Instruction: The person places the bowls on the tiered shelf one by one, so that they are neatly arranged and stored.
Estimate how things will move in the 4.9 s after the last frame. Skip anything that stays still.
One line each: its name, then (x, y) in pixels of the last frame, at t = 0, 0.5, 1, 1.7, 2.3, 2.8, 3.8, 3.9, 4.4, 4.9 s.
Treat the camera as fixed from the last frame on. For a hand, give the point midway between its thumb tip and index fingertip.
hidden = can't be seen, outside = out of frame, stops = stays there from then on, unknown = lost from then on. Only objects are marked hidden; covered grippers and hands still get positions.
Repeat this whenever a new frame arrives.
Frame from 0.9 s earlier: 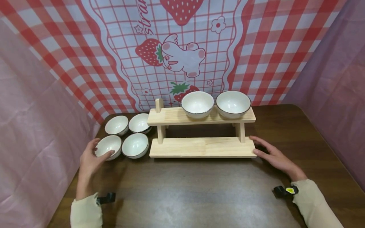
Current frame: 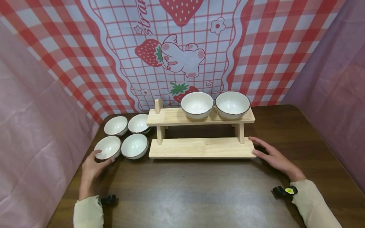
white bowl with dark rim: (107, 148) (107, 148) (107, 148) (107, 149) (105, 149) (104, 147) (107, 140) (108, 139) (112, 134) (120, 129)
left hand: (111, 155) (114, 157) (115, 158) (114, 159) (113, 160) (111, 158) (114, 153) (114, 152) (118, 148) (125, 143)

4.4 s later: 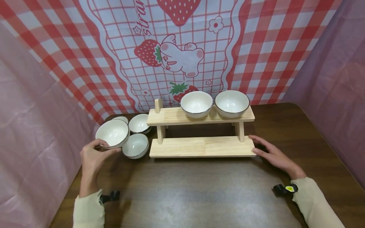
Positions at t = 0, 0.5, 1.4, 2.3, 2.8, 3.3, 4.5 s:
white bowl with dark rim: (112, 134) (120, 129) (141, 120) (154, 112) (160, 110) (164, 108) (164, 107)
left hand: (119, 148) (125, 143) (144, 133) (156, 126) (162, 123) (165, 121) (167, 114)

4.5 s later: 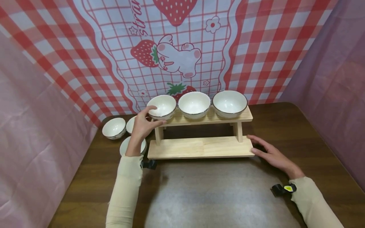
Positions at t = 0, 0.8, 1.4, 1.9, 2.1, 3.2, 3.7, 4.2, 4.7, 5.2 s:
left hand: (165, 114) (152, 114) (138, 125) (129, 136) (127, 139) (133, 151) (137, 153) (138, 155) (137, 159) (137, 160)

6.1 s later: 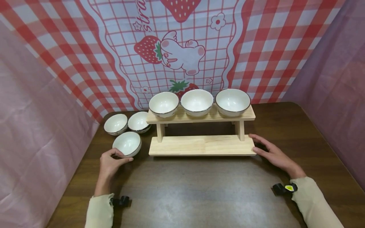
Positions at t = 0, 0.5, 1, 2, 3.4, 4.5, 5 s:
white bowl with dark rim: (127, 144) (126, 144) (130, 142) (143, 140) (169, 139) (188, 138) (197, 138)
left hand: (132, 158) (132, 157) (134, 156) (145, 154) (168, 153) (186, 152) (195, 152)

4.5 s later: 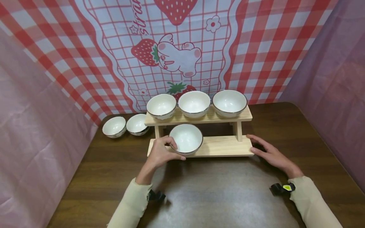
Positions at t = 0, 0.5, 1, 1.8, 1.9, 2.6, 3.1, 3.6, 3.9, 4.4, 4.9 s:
white bowl with dark rim: (186, 139) (195, 139) (203, 139) (221, 140) (223, 141) (230, 140) stops
left hand: (184, 153) (192, 153) (200, 153) (216, 155) (218, 155) (226, 154) (227, 154) (229, 150) (229, 148) (220, 145) (207, 142)

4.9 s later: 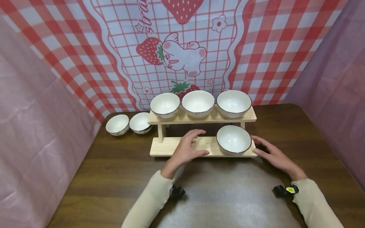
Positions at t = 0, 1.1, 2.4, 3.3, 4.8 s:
left hand: (210, 142) (177, 142) (140, 138) (125, 135) (127, 134)

